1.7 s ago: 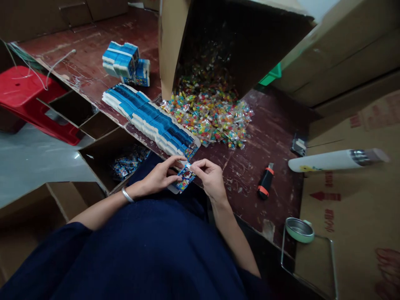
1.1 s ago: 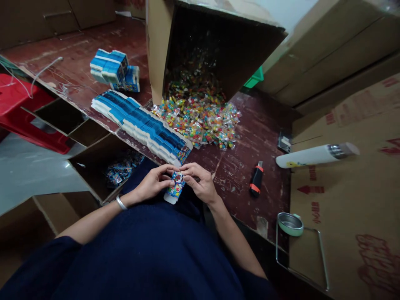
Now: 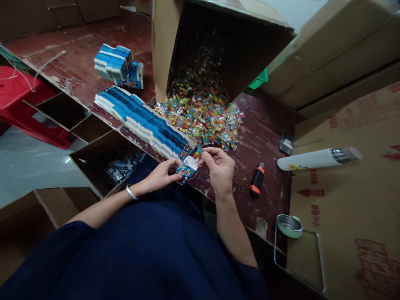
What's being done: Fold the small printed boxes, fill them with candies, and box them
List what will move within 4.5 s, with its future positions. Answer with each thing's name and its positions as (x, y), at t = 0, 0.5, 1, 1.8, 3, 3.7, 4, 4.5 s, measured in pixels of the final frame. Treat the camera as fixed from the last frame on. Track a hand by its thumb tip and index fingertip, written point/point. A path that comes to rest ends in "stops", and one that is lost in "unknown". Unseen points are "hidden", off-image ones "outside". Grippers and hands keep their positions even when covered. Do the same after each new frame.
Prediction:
small blue printed box: (187, 170) (185, 167) (182, 174) (180, 175) hidden hidden hidden hidden
small blue printed box: hidden hidden hidden (188, 152) (188, 156) (174, 176) (178, 168) (181, 167)
left hand: (185, 178)/(182, 170) (186, 175)/(181, 168) (186, 176)/(184, 166) (181, 178)/(184, 162) (176, 164)/(175, 169) (181, 180)/(183, 178) (181, 167)/(179, 163) (179, 172)/(179, 151)
right hand: (202, 152)/(202, 150) (190, 160)/(188, 162) (187, 167)/(186, 168) (185, 162)/(187, 169) (191, 169)/(187, 169) (183, 175)/(190, 172) (183, 168)/(183, 173) (184, 165)/(189, 155)

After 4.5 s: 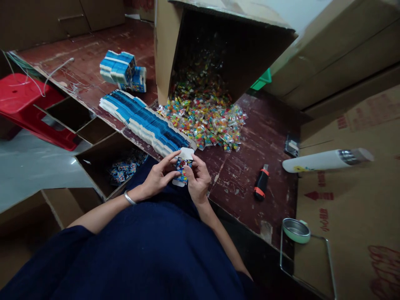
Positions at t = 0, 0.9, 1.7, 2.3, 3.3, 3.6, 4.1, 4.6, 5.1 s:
small blue printed box: (182, 168) (183, 180) (177, 179) (160, 188) (186, 166) (184, 171) (181, 171) (154, 158) hidden
left hand: (180, 173)/(181, 152) (184, 180)/(182, 167) (179, 178)/(182, 165) (156, 187)/(165, 181) (186, 170)/(185, 154) (186, 173)/(184, 162) (180, 175)/(182, 156) (154, 162)/(160, 156) (169, 167)/(168, 166)
right hand: (186, 166)/(190, 156) (191, 169)/(200, 166) (184, 174)/(184, 171) (202, 147)/(201, 147) (188, 165)/(197, 152) (188, 164)/(189, 164) (185, 159)/(188, 162) (177, 170)/(185, 155) (182, 167)/(185, 161)

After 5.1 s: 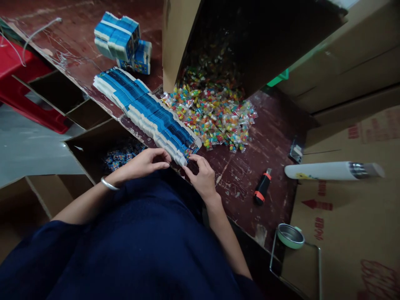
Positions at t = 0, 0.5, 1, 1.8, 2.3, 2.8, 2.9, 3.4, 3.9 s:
small blue printed box: (191, 153) (182, 161) (182, 176) (184, 176) (183, 171) (181, 179) (181, 181) (169, 180) (191, 171)
left hand: (170, 166)/(170, 165) (183, 155)/(184, 160) (185, 181)/(188, 179) (185, 178)/(188, 167) (180, 173)/(183, 157) (183, 175)/(186, 163) (183, 175)/(181, 164) (160, 181)/(163, 177) (184, 173)/(187, 169)
right hand: (184, 165)/(187, 159) (187, 183)/(181, 185) (186, 176)/(195, 174) (192, 167)/(191, 169) (188, 163)/(191, 162) (195, 163)/(190, 169) (202, 155)/(199, 154) (222, 145)/(219, 144) (197, 163)/(191, 161)

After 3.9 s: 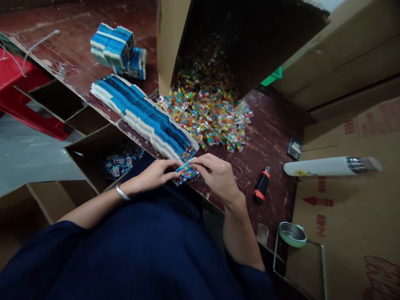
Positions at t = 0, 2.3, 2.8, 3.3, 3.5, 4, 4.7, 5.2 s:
small blue printed box: (189, 152) (189, 152) (189, 152) (182, 161) (183, 161) (175, 171) (180, 168) (183, 176)
left hand: (181, 175)/(185, 171) (157, 165)/(161, 163) (169, 169)/(168, 159) (166, 167)/(159, 165) (170, 170)/(161, 170) (177, 170)/(183, 164) (185, 170)/(180, 170) (182, 178)/(182, 161)

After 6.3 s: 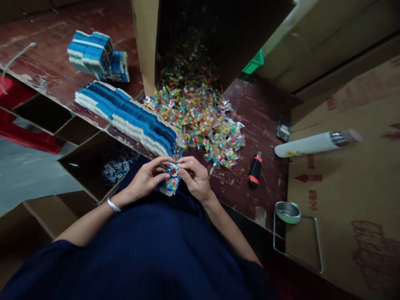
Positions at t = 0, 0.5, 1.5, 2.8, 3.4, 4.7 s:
small blue printed box: (171, 178) (153, 186) (182, 168) (148, 162) hidden hidden
left hand: (172, 176)/(175, 163) (152, 185)/(157, 171) (181, 175)/(179, 158) (147, 168)/(151, 160) (167, 157)/(169, 165) (173, 165)/(164, 145)
right hand: (178, 170)/(177, 170) (219, 154)/(221, 155) (185, 167)/(186, 157) (175, 170)/(179, 158) (184, 177)/(180, 179) (175, 162)/(180, 153)

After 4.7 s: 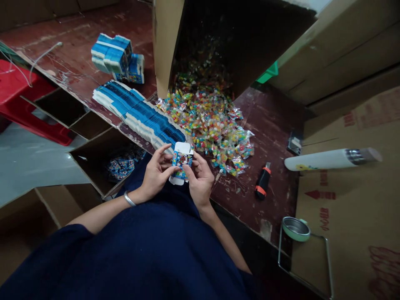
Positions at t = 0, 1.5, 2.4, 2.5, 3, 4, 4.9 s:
small blue printed box: (181, 164) (176, 178) (179, 170) (180, 173) (191, 170) (184, 172) hidden
clear candy packet: hidden hidden (220, 162) (216, 162) (211, 166) hidden hidden
left hand: (181, 167)/(174, 147) (175, 169)/(172, 160) (178, 178)/(185, 168) (181, 178)/(187, 165) (187, 176)/(191, 167) (187, 177)/(183, 159) unknown
right hand: (184, 165)/(189, 155) (181, 179)/(182, 161) (217, 160)/(220, 158) (219, 157)/(219, 159) (220, 162)/(219, 165) (190, 165)/(193, 167) (172, 180)/(174, 172)

